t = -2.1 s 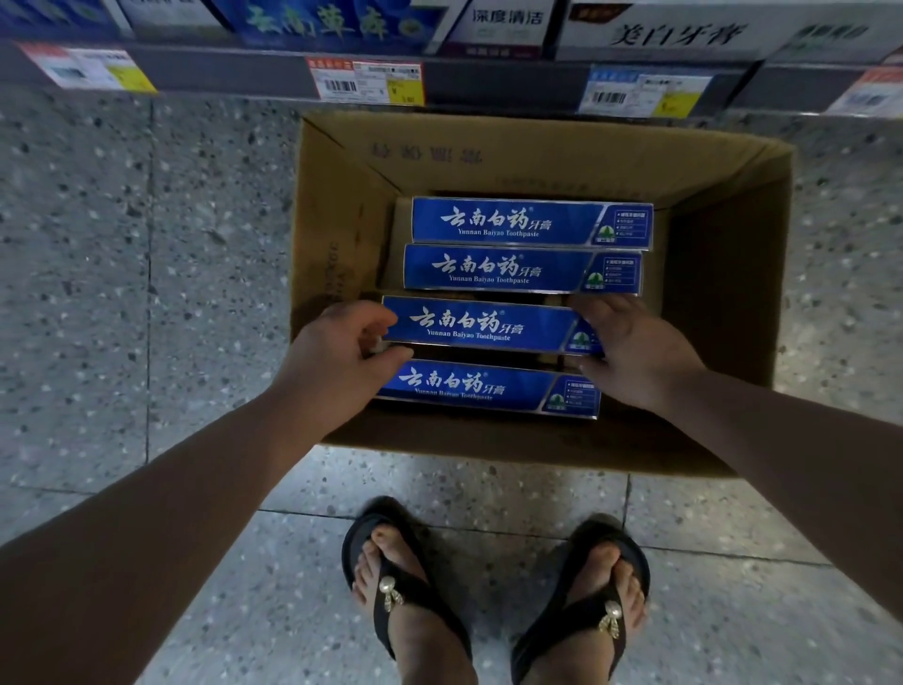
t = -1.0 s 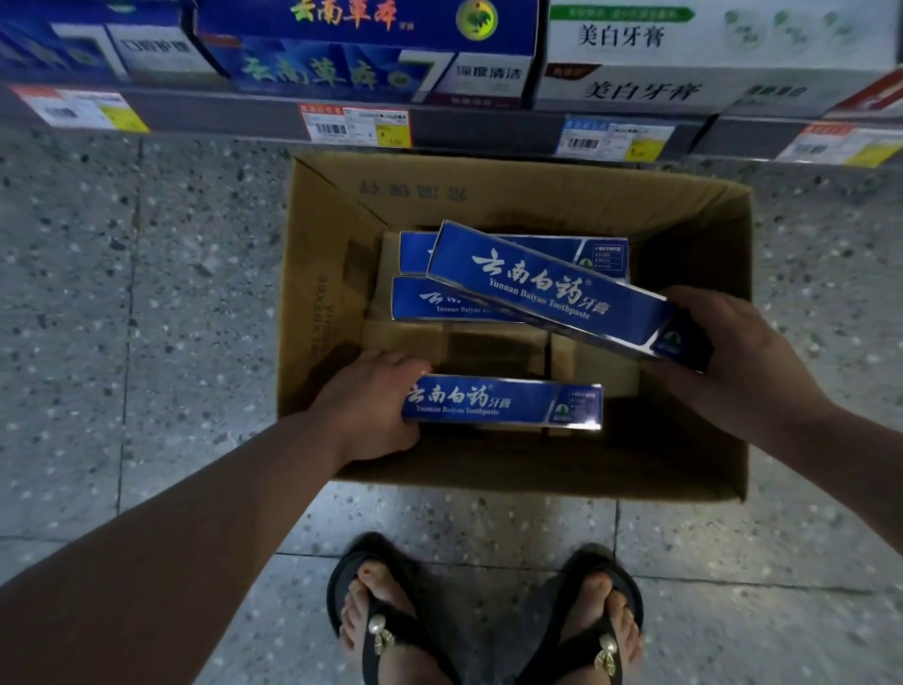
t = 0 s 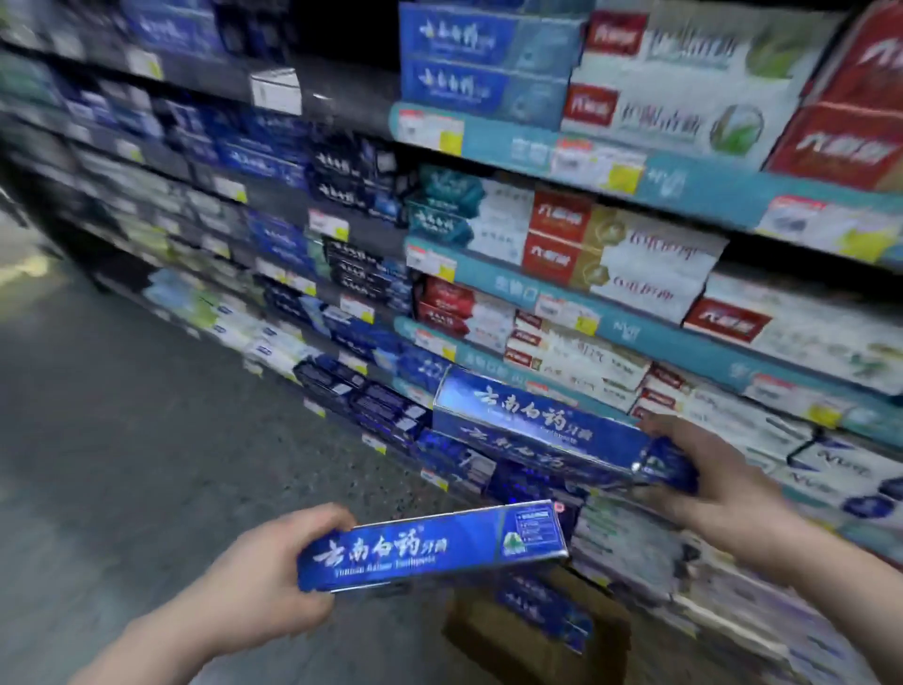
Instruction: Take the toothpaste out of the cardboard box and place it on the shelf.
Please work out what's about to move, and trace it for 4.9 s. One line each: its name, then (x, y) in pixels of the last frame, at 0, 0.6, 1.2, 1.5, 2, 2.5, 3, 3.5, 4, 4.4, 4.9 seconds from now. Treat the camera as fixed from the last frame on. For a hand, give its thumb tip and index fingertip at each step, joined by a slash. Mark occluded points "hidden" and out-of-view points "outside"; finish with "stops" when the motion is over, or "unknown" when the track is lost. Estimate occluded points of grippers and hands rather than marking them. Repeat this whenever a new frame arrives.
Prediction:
blue toothpaste box: (562, 431) (112, 189) outside (60, 14) (139, 12) (152, 15) (164, 20) (167, 25) stops
blue toothpaste box: (432, 548) outside outside outside outside (33, 32) (57, 41) (50, 30) outside outside outside
left hand: (322, 589)/(355, 543) outside outside outside outside (2, 51)/(40, 40) (42, 63)/(66, 44) (33, 50)/(68, 34) (35, 21)/(69, 7) outside outside
right hand: (626, 487)/(628, 427) (189, 240)/(190, 167) (52, 93)/(23, 28) (107, 45)/(108, 1) (171, 28)/outside (183, 32)/(204, 5) (197, 32)/(220, 8) (199, 40)/(220, 10) (207, 7)/outside (238, 30)/(254, 33) (235, 31)/(247, 36)

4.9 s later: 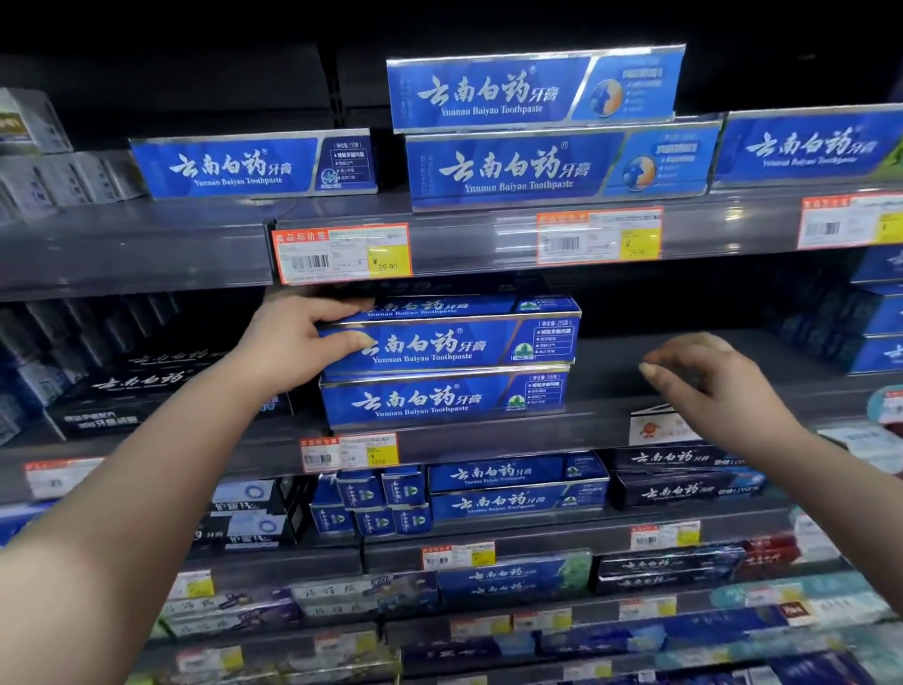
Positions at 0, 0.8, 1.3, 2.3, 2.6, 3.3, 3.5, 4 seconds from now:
blue toothpaste box: (450, 336) (440, 334) (440, 335) (435, 338) (426, 341) hidden hidden hidden
left hand: (371, 339)/(362, 305) (361, 371)/(350, 339) (372, 370)/(335, 314) (366, 380)/(284, 308) (398, 426)/(377, 395) outside outside outside
right hand: (645, 370)/(641, 366) (541, 364)/(530, 345) (525, 368)/(531, 324) (532, 378)/(565, 315) (610, 426)/(639, 365) outside unknown

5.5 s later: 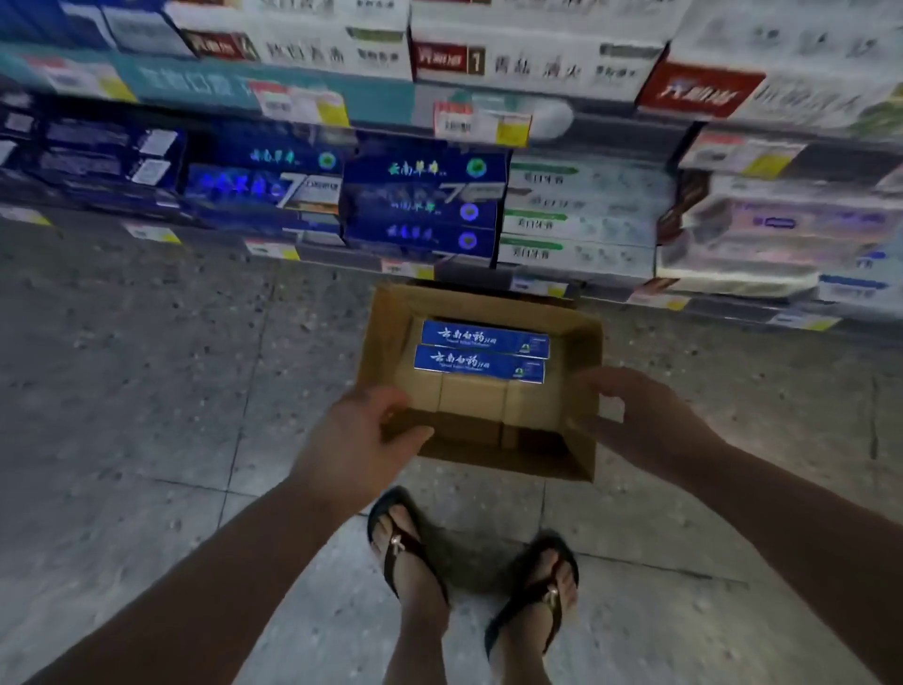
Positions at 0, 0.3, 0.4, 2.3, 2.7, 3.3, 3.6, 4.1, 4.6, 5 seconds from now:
blue toothpaste box: (485, 339) (485, 339) (485, 339) hidden hidden (288, 462) hidden hidden hidden hidden
left hand: (429, 416)/(415, 388) (426, 426)/(420, 404) (424, 427)/(420, 409) unknown
right hand: (573, 414)/(565, 385) (530, 398)/(527, 369) (520, 392)/(518, 362) unknown

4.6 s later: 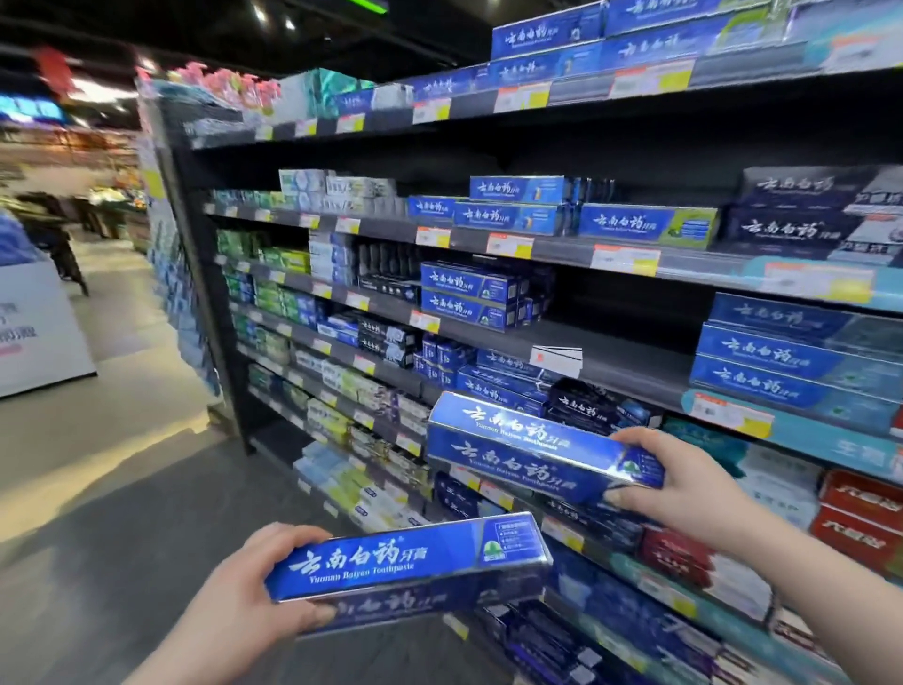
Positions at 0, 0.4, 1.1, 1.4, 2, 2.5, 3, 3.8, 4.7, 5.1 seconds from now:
blue toothpaste box: (543, 452) (478, 351) (454, 309) (457, 307) (462, 304) (468, 305) (468, 304) (465, 312) stops
blue toothpaste box: (411, 571) (404, 432) (398, 347) (399, 341) (415, 328) (426, 321) (437, 325) (485, 294) (491, 294) (493, 296)
left hand: (331, 629)/(339, 528) (353, 444)/(358, 395) (366, 343)/(374, 315) (366, 332)/(372, 312) (376, 314)/(388, 297) (390, 311)/(398, 290) (395, 314)/(403, 293) (438, 275)/(442, 261) (439, 289)/(439, 272) (436, 290)/(439, 277)
right hand: (605, 496)/(604, 442) (512, 367)/(517, 336) (470, 316)/(484, 295) (467, 315)/(483, 298) (478, 312)/(493, 293) (484, 315)/(499, 294) (482, 317)/(500, 295) (530, 323)/(541, 316) (494, 308)/(504, 300) (497, 305)/(506, 313)

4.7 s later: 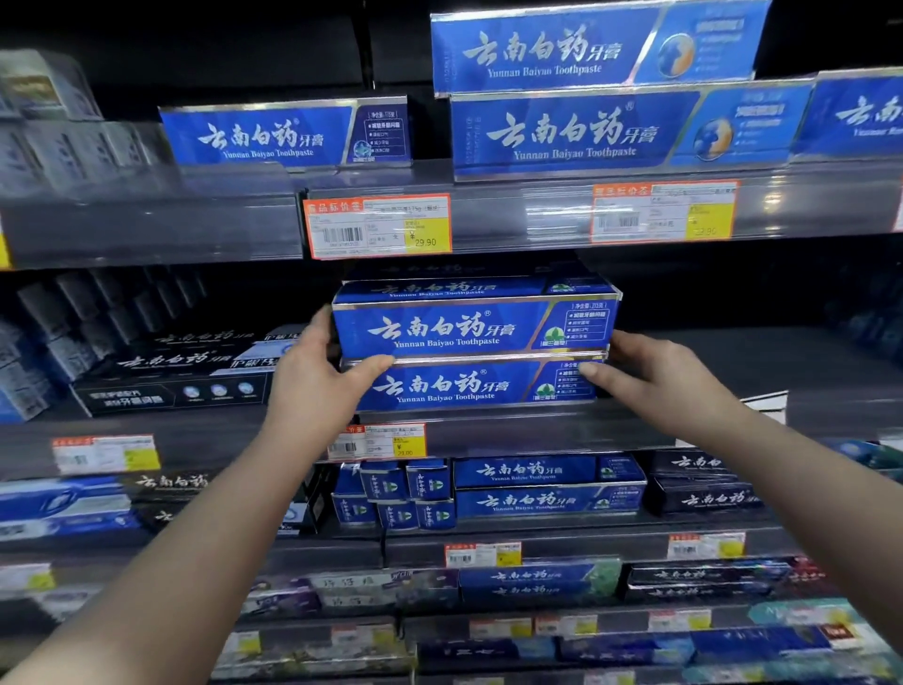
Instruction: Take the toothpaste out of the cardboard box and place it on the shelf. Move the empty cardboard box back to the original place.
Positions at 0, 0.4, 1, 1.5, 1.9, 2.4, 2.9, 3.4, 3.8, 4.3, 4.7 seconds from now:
left hand: (391, 355)/(357, 309) (384, 359)/(376, 324) (379, 357)/(369, 325) (370, 354)/(326, 316) (457, 498)/(445, 474) outside unknown
right hand: (579, 365)/(570, 336) (576, 355)/(578, 360) (574, 357)/(570, 354) (576, 359)/(581, 331) (676, 476)/(685, 424) outside unknown

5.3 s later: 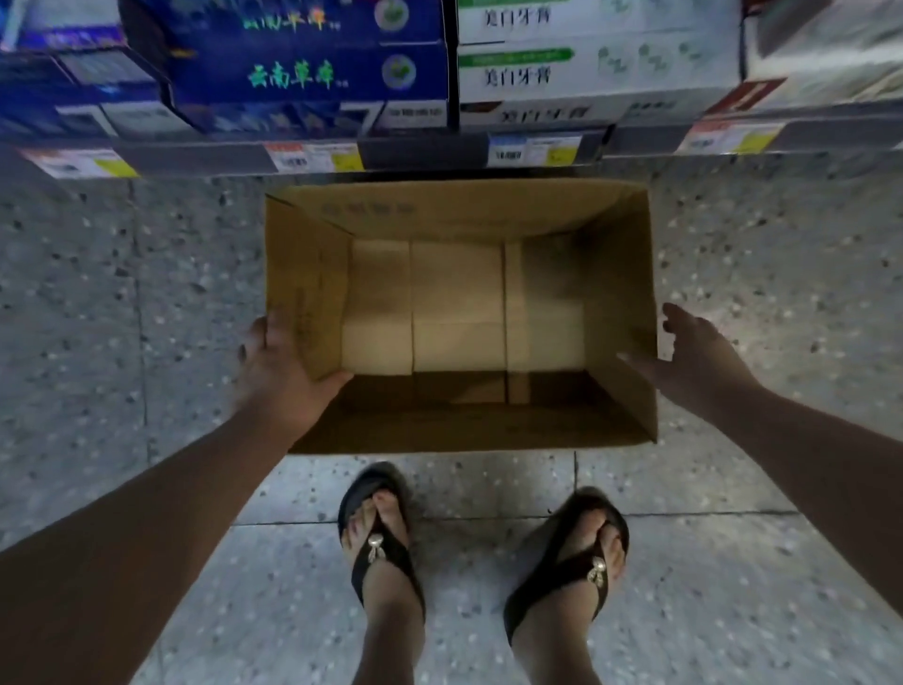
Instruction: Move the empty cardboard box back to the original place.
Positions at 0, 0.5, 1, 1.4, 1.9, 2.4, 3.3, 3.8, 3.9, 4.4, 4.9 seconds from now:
open brown cardboard box: (461, 315) (459, 317) (545, 380) hidden hidden hidden hidden hidden hidden hidden outside
left hand: (347, 372)/(279, 302) (337, 345)/(261, 280) (281, 411)/(82, 241) unknown
right hand: (616, 352)/(659, 301) (606, 341)/(640, 301) outside unknown

